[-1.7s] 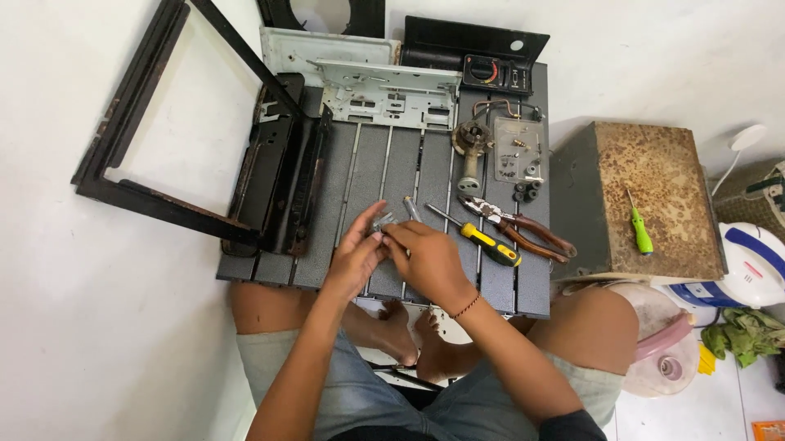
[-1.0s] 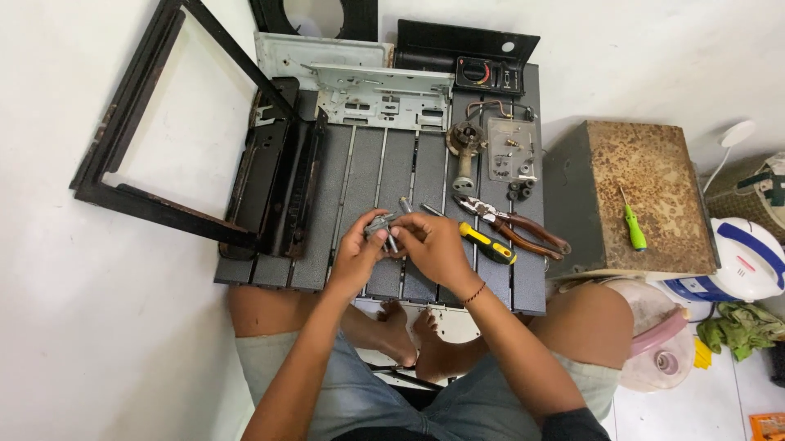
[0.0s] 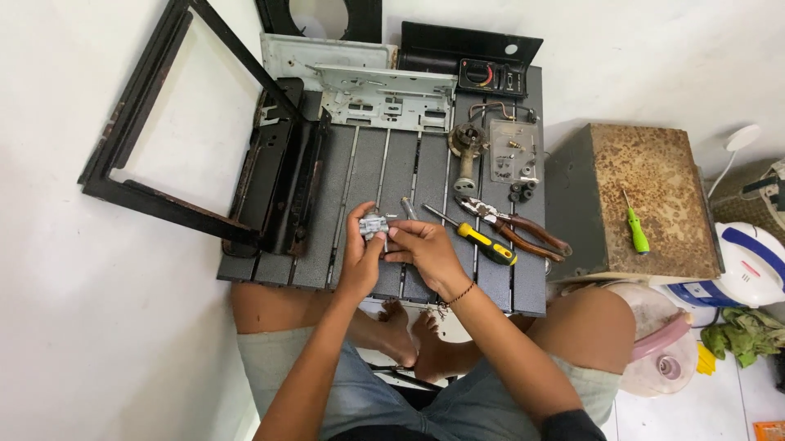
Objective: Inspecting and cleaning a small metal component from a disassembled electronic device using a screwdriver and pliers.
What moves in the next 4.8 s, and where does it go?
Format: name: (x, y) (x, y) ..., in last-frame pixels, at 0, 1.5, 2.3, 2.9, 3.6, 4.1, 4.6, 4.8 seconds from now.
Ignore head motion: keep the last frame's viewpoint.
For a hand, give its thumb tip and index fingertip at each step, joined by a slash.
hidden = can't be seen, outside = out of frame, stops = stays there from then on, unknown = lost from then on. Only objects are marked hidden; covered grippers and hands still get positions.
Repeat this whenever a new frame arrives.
small gray metal valve: (373, 225) (368, 224) (366, 223) (349, 220) stops
small metal pin: hidden hidden hidden (396, 218) (538, 150) (518, 155) stops
left hand: (382, 237)/(374, 207) (374, 237)/(373, 208) (376, 234)/(370, 207) (363, 226)/(347, 205) stops
right hand: (391, 232)/(386, 227) (385, 231)/(383, 224) (389, 229)/(386, 223) (394, 224)/(395, 217) (539, 148)/(538, 138) (532, 158)/(522, 152) (534, 159)/(522, 156) (542, 151)/(526, 149)

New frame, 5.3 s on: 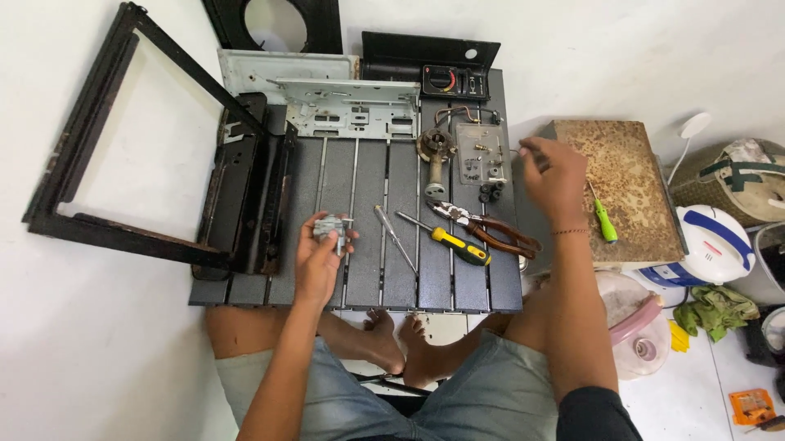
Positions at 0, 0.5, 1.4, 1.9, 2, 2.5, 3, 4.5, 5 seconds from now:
small gray metal valve: (329, 229) (338, 237) (342, 240) (346, 248) (348, 250) (355, 245) (359, 239) (366, 234) (340, 231)
left hand: (333, 233)/(324, 216) (318, 228)/(347, 225) (343, 248)/(347, 226) (342, 256)/(350, 231) (346, 260)/(352, 234) (360, 266)/(352, 224) (367, 260)/(353, 219) (367, 257)/(359, 220) (335, 237)/(341, 226)
right hand: (522, 150)/(519, 143) (360, 270)/(357, 259) (364, 262)/(357, 245) (365, 267)/(367, 235) (365, 262)/(363, 243) (372, 257)/(371, 237) (373, 251)/(377, 238) (365, 259)/(369, 251) (380, 250)/(383, 253)

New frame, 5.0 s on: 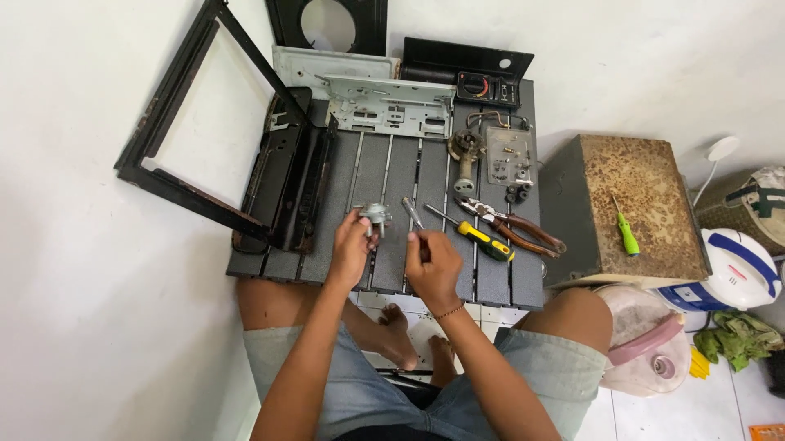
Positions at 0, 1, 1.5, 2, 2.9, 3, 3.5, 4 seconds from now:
yellow and black screwdriver: (471, 232) (471, 232) (471, 232) (467, 232) (449, 243) stops
clear-handled tester screwdriver: (416, 220) (407, 176) (387, 162) stops
left hand: (369, 220)/(375, 211) (361, 219)/(369, 205) (350, 214)/(356, 205) (376, 224)/(370, 201) (375, 223)/(371, 203) (379, 226)/(374, 206) (391, 231)/(381, 206) (390, 230)/(384, 213)
right hand: (411, 235)/(413, 238) (407, 201)/(410, 199) (384, 179)/(390, 173) (434, 219)/(442, 212) (449, 254)/(451, 239) (443, 254)/(442, 241) (440, 249)/(440, 239) (440, 248)/(442, 238)

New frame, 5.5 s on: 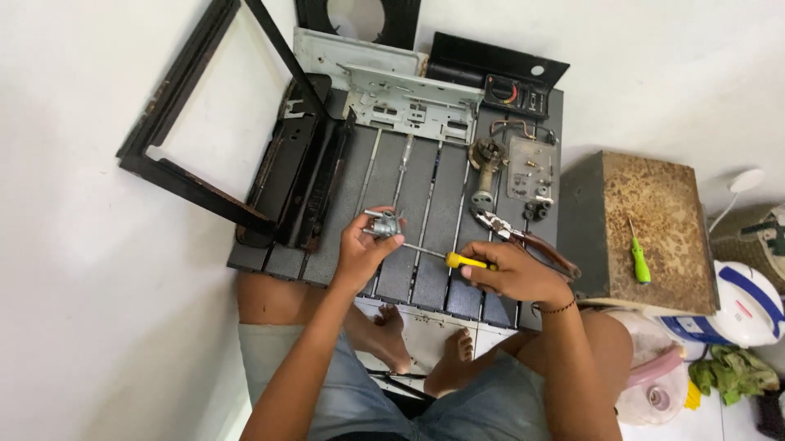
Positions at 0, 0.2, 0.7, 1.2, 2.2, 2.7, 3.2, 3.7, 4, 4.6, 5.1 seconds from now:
small gray metal valve: (385, 225) (383, 226) (389, 225) (391, 227) (386, 229) (399, 237) stops
left hand: (403, 242)/(389, 213) (400, 241)/(384, 210) (404, 241)/(392, 212) (403, 243)/(395, 214) (401, 245)/(391, 215) (414, 257)/(405, 223) (414, 265)/(408, 226) (414, 263)/(408, 228) (409, 257)/(404, 226) stops
right hand: (465, 271)/(464, 275) (462, 271)/(462, 264) (455, 252)/(450, 260) (458, 257)/(450, 260) (456, 253)/(448, 259) (469, 258)/(469, 286) (465, 261)/(466, 288) (468, 268)/(468, 277) (471, 261)/(471, 283) (467, 276)/(460, 273) (478, 262)/(471, 272)

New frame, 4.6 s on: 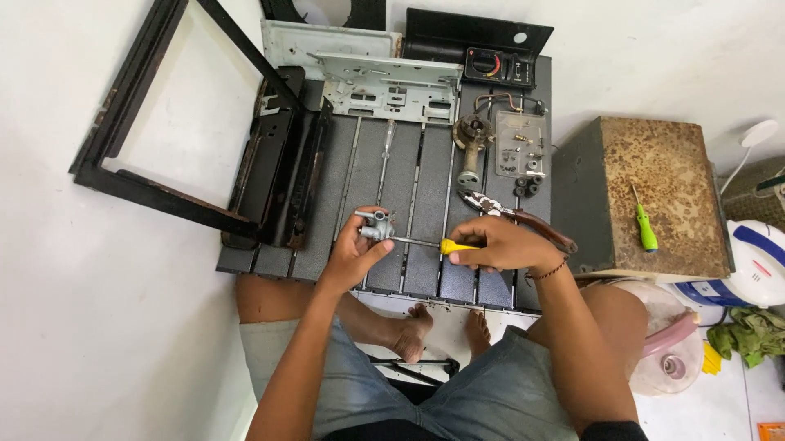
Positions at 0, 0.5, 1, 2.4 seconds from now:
right hand: (452, 259)/(447, 257) (463, 244)/(458, 255) (455, 248)/(457, 253) (452, 251)/(447, 255)

